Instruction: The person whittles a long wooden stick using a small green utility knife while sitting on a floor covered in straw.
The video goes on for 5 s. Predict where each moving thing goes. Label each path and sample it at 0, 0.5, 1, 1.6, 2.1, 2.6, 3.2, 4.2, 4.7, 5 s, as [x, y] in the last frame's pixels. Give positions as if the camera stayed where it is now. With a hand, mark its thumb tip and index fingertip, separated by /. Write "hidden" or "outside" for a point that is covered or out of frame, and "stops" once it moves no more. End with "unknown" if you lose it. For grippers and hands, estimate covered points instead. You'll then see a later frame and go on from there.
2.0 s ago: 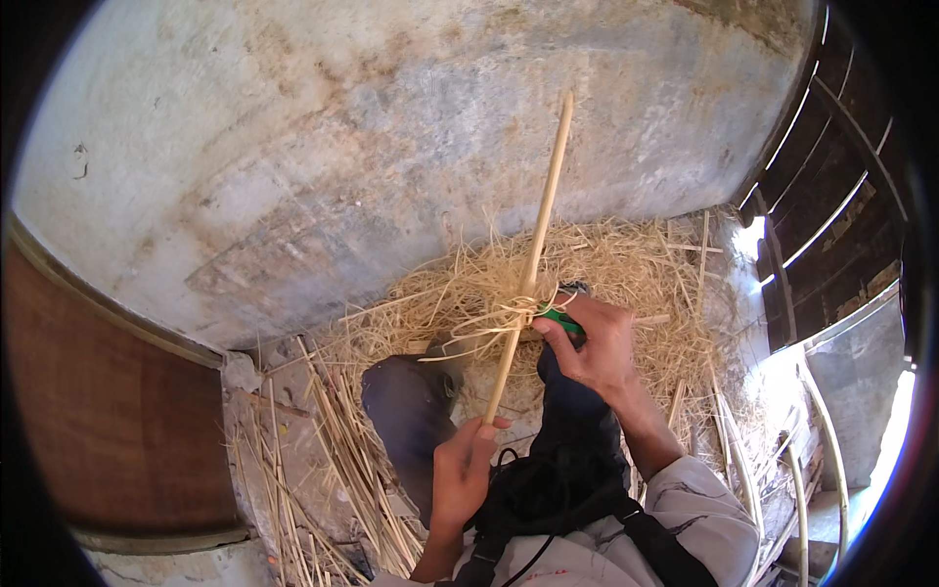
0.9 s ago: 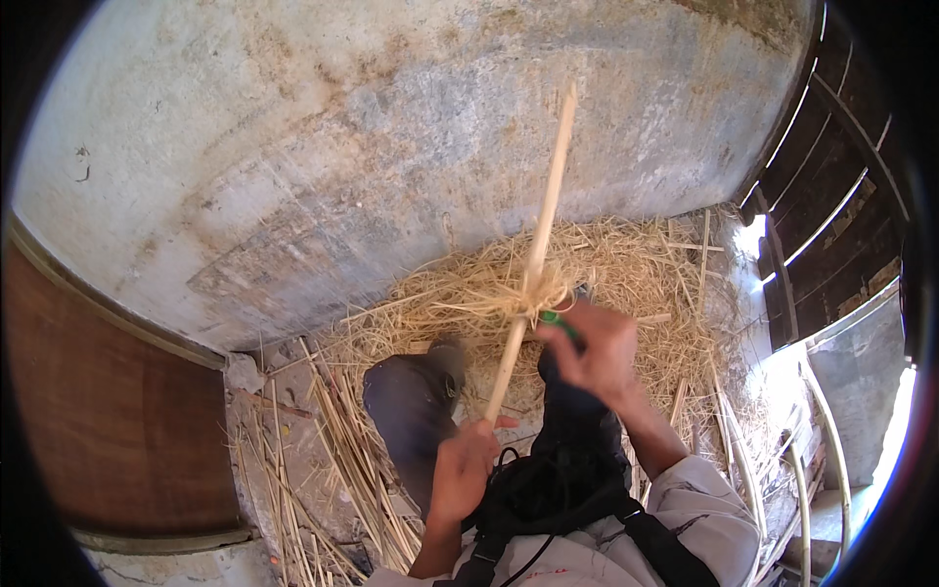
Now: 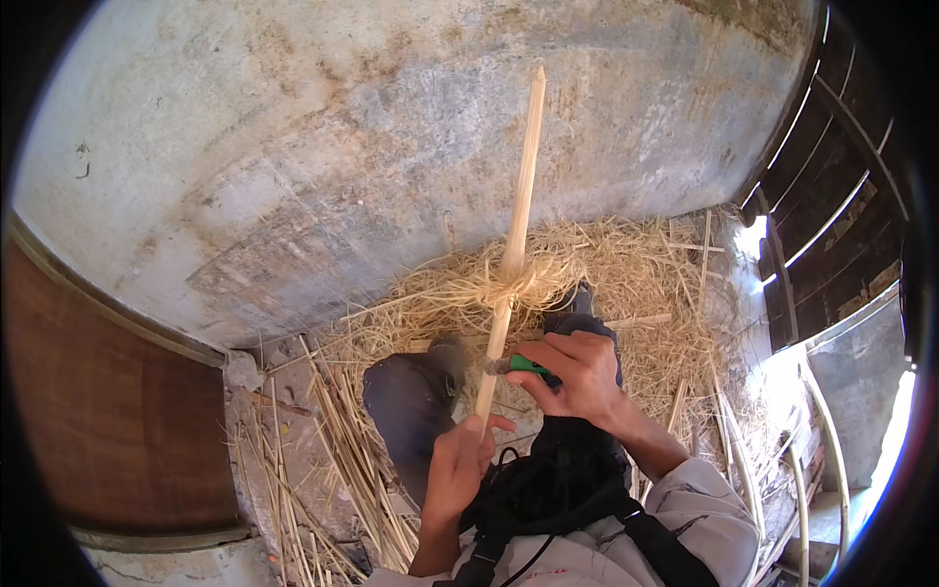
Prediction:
long wooden stick: [514, 260] [514, 275] [530, 264] [519, 255] [535, 259] [528, 260] [527, 278] [540, 258] [521, 208] [524, 208]
small green utility knife: [522, 364] [543, 322] [534, 353] [531, 363] [542, 354] [540, 354] [553, 319] [574, 288] [551, 328] [524, 379]
left hand: [469, 417]/[506, 428] [473, 427]/[509, 440] [477, 408]/[504, 418] [484, 407]/[502, 412] [493, 415]/[508, 422] [490, 412]/[504, 421] [489, 427]/[500, 437] [504, 435]/[508, 418] [478, 410]/[491, 411] [481, 405]/[502, 409]
right hand: [509, 380]/[521, 354] [524, 333]/[541, 316] [506, 370]/[513, 347] [520, 378]/[529, 353] [530, 369]/[537, 347] [527, 369]/[536, 344] [538, 331]/[552, 319] [539, 293]/[534, 299] [538, 341]/[541, 325] [517, 398]/[523, 371]

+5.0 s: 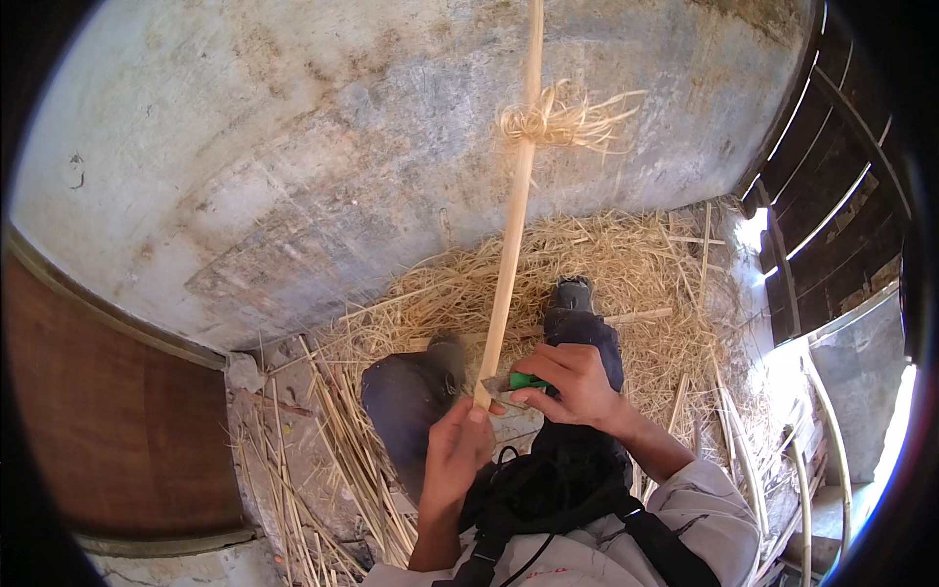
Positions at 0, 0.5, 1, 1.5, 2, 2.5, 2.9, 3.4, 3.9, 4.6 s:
long wooden stick: [518, 205] [520, 209] [548, 264] [522, 209] [511, 219] [506, 223] [538, 250] [539, 225] [509, 219] [510, 208]
small green utility knife: [521, 380] [525, 367] [587, 252] [520, 385] [518, 374] [516, 366] [581, 266] [542, 337] [524, 349] [517, 369]
left hand: [477, 407]/[499, 410] [477, 414]/[501, 421] [486, 446]/[507, 453] [472, 420]/[490, 430] [477, 422]/[490, 436] [471, 423]/[488, 436] [473, 450]/[488, 463] [485, 425]/[484, 431] [481, 399]/[485, 393] [477, 405]/[492, 404]
right hand: [513, 399]/[519, 372] [514, 381]/[526, 356] [572, 259]/[582, 249] [511, 404]/[516, 377] [509, 393]/[519, 366] [505, 384]/[515, 356] [564, 272]/[575, 261] [505, 343]/[497, 327] [507, 366]/[511, 344] [506, 389]/[516, 361]

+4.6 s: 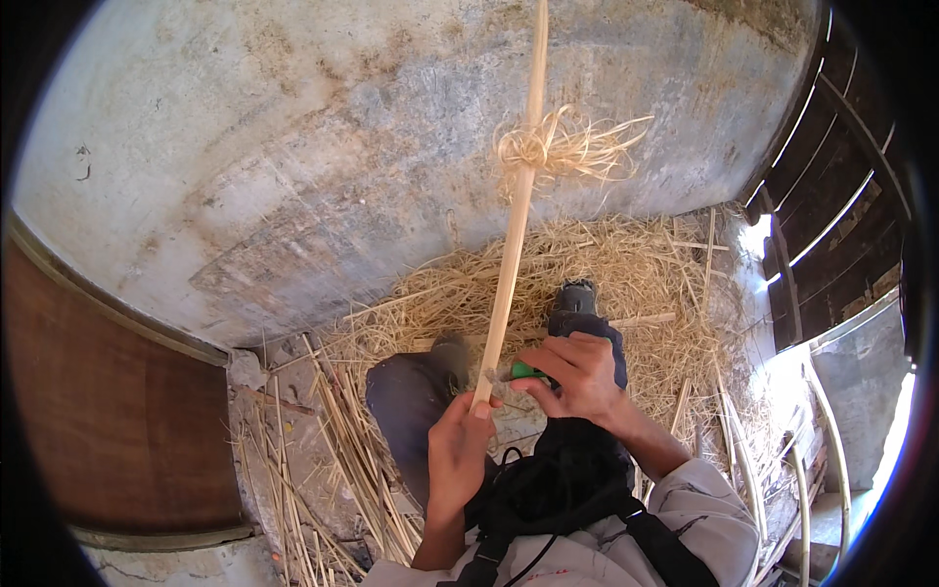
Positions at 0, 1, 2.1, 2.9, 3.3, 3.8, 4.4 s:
long wooden stick: [519, 210] [517, 229] [540, 282] [523, 243] [529, 269] [524, 265] [539, 268]
small green utility knife: [524, 370] [523, 374] [581, 271] [531, 359] [560, 298] [539, 352] [571, 287]
left hand: [483, 404]/[498, 404] [486, 416]/[488, 410] [501, 452]/[507, 446] [484, 427]/[493, 420] [489, 440]/[500, 437] [479, 429]/[485, 419] [491, 440]/[498, 435]
right hand: [512, 389]/[523, 362] [511, 392]/[517, 365] [564, 276]/[572, 267] [522, 370]/[533, 349] [544, 304]/[555, 287] [523, 366]/[530, 344] [557, 288]/[569, 276]

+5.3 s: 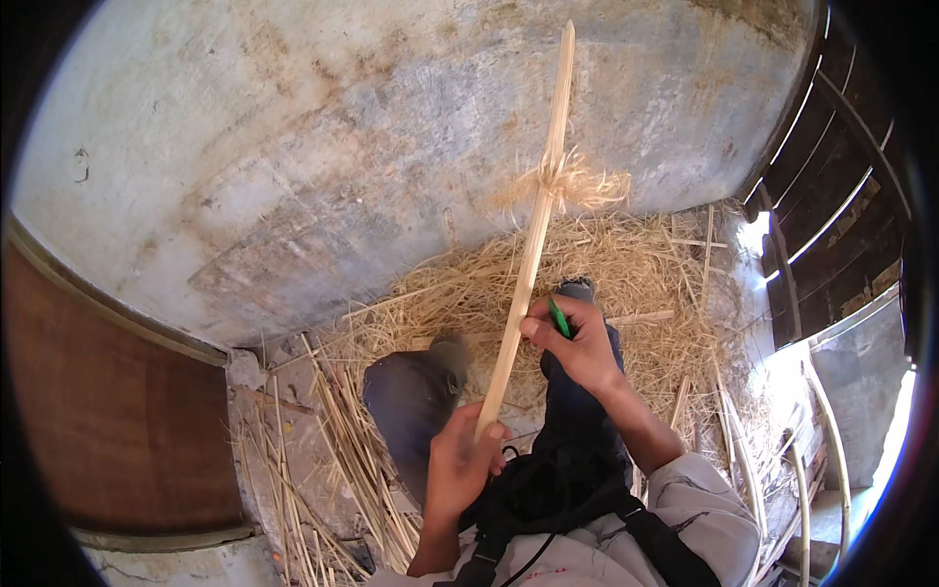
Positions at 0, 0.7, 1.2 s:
long wooden stick: [537, 238] [516, 211] [509, 213]
small green utility knife: [559, 318] [519, 380] [520, 364]
left hand: [498, 426]/[496, 408] [480, 413]/[487, 407] [477, 418]/[483, 414]
right hand: [522, 322]/[523, 327] [510, 396]/[520, 373] [509, 383]/[520, 357]

